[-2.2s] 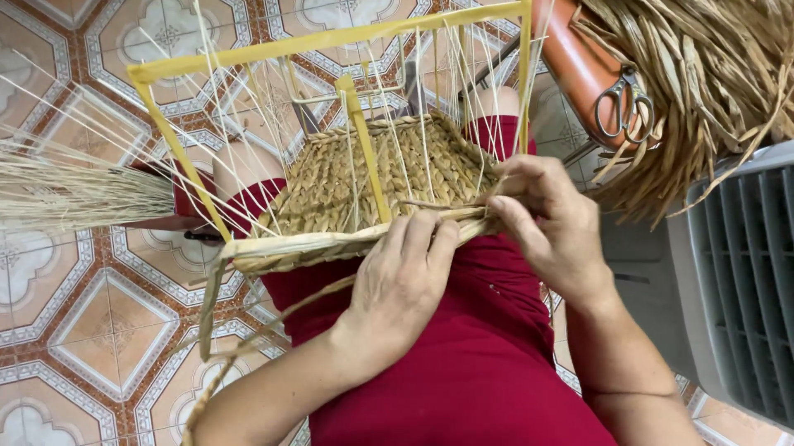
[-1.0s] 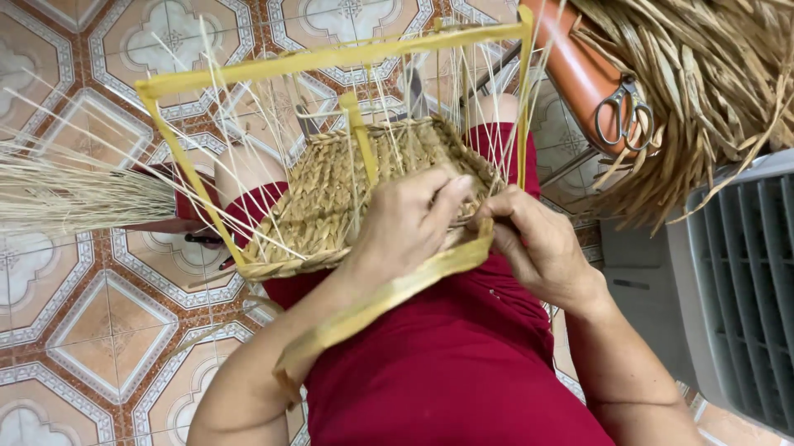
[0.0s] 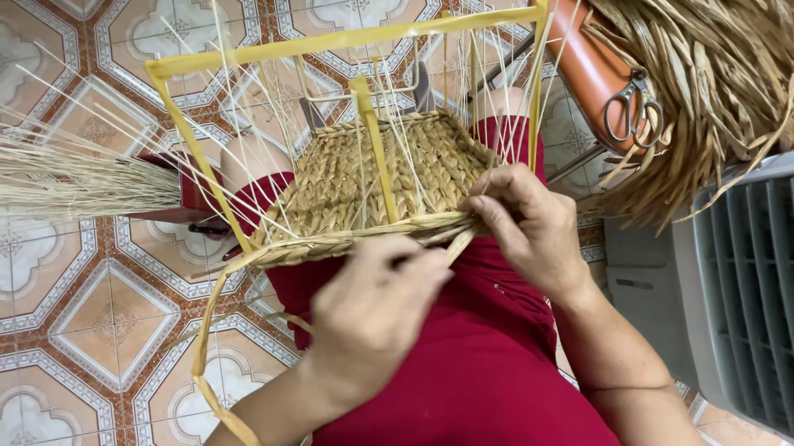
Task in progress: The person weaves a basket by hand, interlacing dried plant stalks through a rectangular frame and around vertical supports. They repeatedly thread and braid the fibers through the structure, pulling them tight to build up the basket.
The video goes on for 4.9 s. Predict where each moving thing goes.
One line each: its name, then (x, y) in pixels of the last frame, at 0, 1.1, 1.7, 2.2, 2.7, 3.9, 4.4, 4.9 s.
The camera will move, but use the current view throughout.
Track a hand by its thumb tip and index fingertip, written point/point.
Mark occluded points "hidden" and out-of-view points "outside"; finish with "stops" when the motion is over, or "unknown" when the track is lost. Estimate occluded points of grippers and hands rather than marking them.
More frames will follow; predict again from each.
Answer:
long golden dried stalk: (292, 243) (282, 275) (319, 216) (272, 290) (270, 316) (223, 327) (300, 170) (147, 239)
pale dried stalk: (457, 245) (436, 234) (361, 239) (289, 244) (416, 233) (345, 294) (354, 287) (376, 283)
left hand: (435, 263)/(431, 237) (440, 236)/(426, 225) (445, 205)/(451, 190) (396, 261)/(423, 193) (398, 250)/(384, 238) (241, 404)/(293, 379) (414, 209)/(434, 188) (347, 241)/(359, 172)
right hand: (479, 197)/(481, 189) (460, 231)/(454, 203) (471, 212)/(472, 198) (458, 209)/(445, 194) (452, 207)/(456, 199) (426, 242)/(421, 222) (448, 211)/(447, 197) (428, 206)/(418, 194)

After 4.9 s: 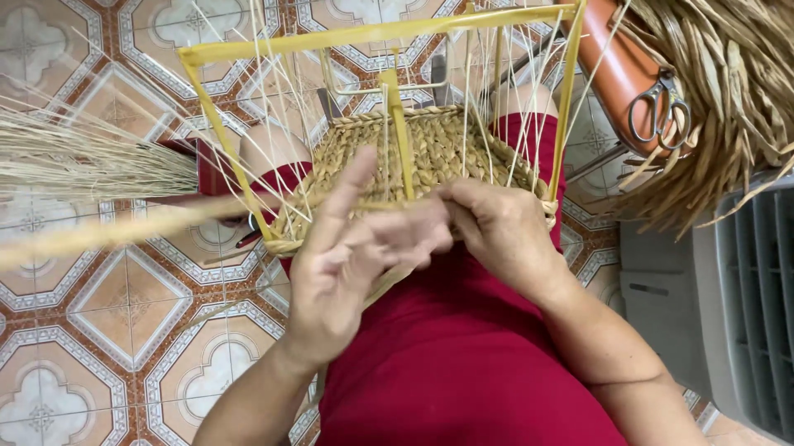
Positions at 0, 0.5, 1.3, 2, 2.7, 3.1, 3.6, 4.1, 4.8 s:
long golden dried stalk: (161, 223) (390, 232) (350, 240) (370, 246) (390, 251) (358, 261) (358, 261) (379, 238) (335, 234)
pale dried stalk: (391, 279) (397, 288) (318, 184) (227, 82) (379, 189) (354, 243) (315, 251) (370, 225) (252, 287)
left hand: (374, 237)/(386, 166) (375, 245)/(357, 236) (387, 286)/(367, 271) (402, 182)/(398, 131) (346, 238)/(363, 229) (280, 250)/(286, 242) (291, 336)/(292, 325) (349, 263)/(347, 242) (384, 214)/(383, 196)
right hand: (448, 203)/(439, 190) (449, 209)/(453, 199) (422, 223)/(425, 206) (426, 208)/(430, 206) (437, 200)/(429, 190) (449, 158)/(435, 120) (400, 106)/(401, 71) (410, 228)/(396, 194) (412, 209)/(408, 196)

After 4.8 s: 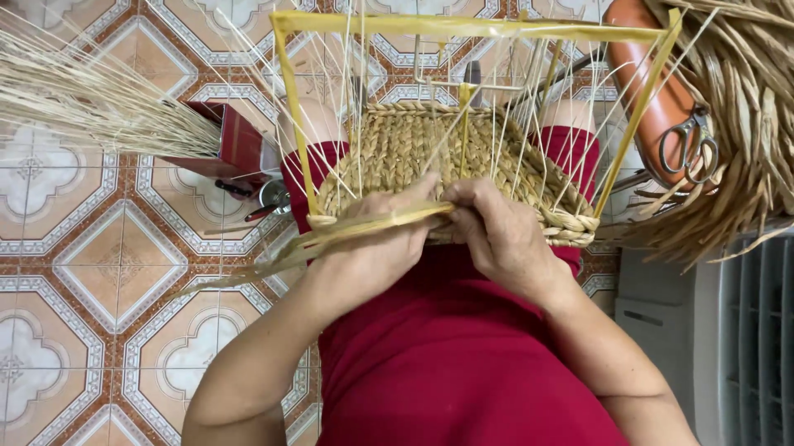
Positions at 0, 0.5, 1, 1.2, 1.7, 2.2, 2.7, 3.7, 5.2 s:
long golden dried stalk: (366, 223) (343, 295) (374, 217) (371, 222) (391, 220) (397, 220) (404, 220) (377, 230) (343, 214)
pale dried stalk: (279, 263) (389, 244) (386, 250) (396, 242) (199, 283) (234, 177) (225, 182) (241, 189) (328, 248)
left hand: (425, 210)/(426, 192) (421, 243)/(426, 228) (361, 224)/(354, 199) (371, 249)/(355, 200) (366, 245)/(369, 216) (395, 233)/(378, 218) (390, 203)/(393, 187) (359, 255)/(355, 209) (361, 224)/(330, 193)
right hand: (455, 209)/(454, 196) (443, 195)/(442, 184) (432, 209)/(432, 195) (434, 198)/(441, 186) (432, 231)/(433, 201) (418, 208)/(424, 195) (430, 196)/(430, 185) (438, 186)/(436, 181) (374, 218)/(377, 198)

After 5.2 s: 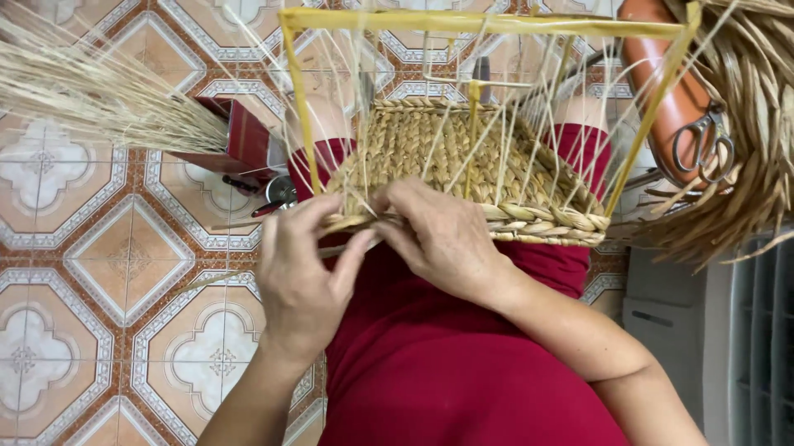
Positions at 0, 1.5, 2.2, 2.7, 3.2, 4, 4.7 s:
long golden dried stalk: (347, 223) (363, 205) (273, 206) (273, 206) (273, 206) (234, 206) hidden
pale dried stalk: (333, 251) (352, 245) (352, 245) (352, 245) hidden hidden hidden
long tapered tan dried stalk: hidden hidden (425, 227) (251, 279) (366, 227) (231, 253) (354, 217)
left hand: (366, 231)/(335, 200) (298, 215)/(294, 215) (464, 249)/(475, 181) (113, 260)/(130, 234) (353, 240)/(362, 211) (384, 217)/(373, 205) (349, 239)/(345, 205)
right hand: (380, 225)/(382, 205) outside (561, 268)/(552, 260) (473, 276)/(455, 263) (397, 208)/(400, 195) (396, 225)/(402, 215) (377, 223)/(370, 194)

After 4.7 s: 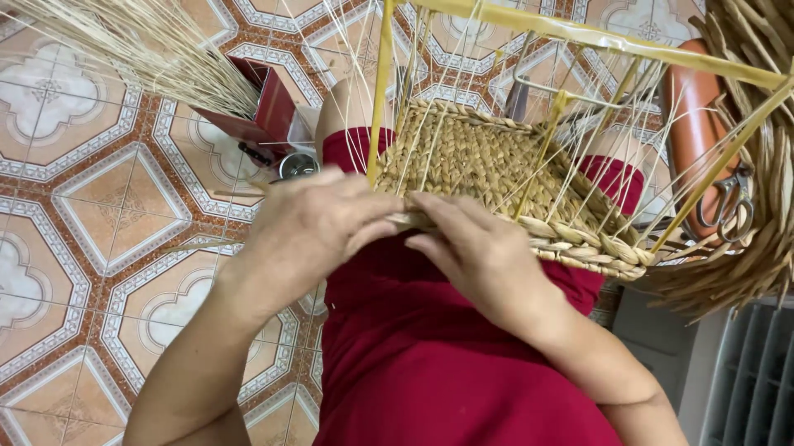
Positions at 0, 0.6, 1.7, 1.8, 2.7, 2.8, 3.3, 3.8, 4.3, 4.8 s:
woven basket with yellow rectangular frame: (515, 164) (520, 166) (514, 164) (516, 165) (518, 166) (515, 165) (516, 162) (509, 160) (516, 174) (505, 179)
long tapered tan dried stalk: (403, 219) (398, 233) (215, 264) (193, 245) (258, 69) (165, 130) (200, 285) (334, 204) (339, 239) (336, 253)
left hand: (393, 240)/(396, 205) (417, 176)/(422, 185) (379, 228)/(375, 208) (378, 223)/(364, 208) (283, 133)/(344, 135) (298, 142)/(329, 103) (396, 262)/(365, 205) (338, 244)/(315, 213) (368, 173)/(387, 158) (367, 180)/(384, 172)
right hand: (424, 230)/(426, 200) (439, 200)/(443, 190) (432, 197)/(431, 183) (407, 210)/(409, 189) (406, 187)/(405, 182) (398, 193)/(394, 187) (403, 186)/(409, 171) (368, 214)/(369, 187) (394, 186)/(405, 177) (379, 201)/(384, 196)

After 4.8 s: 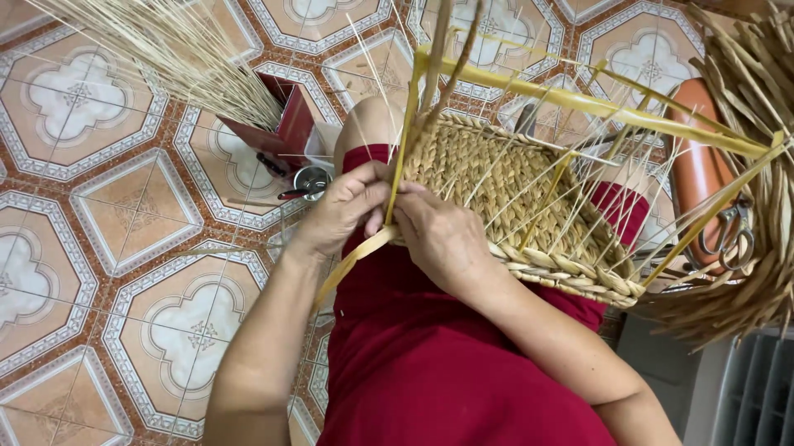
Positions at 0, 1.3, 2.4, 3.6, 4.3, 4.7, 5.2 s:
woven basket with yellow rectangular frame: (521, 192) (524, 187) (533, 165) (518, 170) (521, 163) (533, 166) (518, 163)
long tapered tan dried stalk: (354, 258) (363, 189) (506, 288) (564, 271) (608, 323) (518, 229) (473, 247)
left hand: (387, 188)/(404, 181) (377, 200)/(370, 199) (388, 132)/(376, 112) (638, 230)/(649, 234) (727, 244)/(716, 232) (652, 238)/(679, 193) (683, 267)/(659, 241)
right hand: (399, 209)/(403, 205) (384, 208)/(394, 184) (708, 249)/(709, 231) (689, 242)/(687, 231) (697, 236)/(699, 226) (672, 236)/(672, 220) (675, 226)/(678, 221)

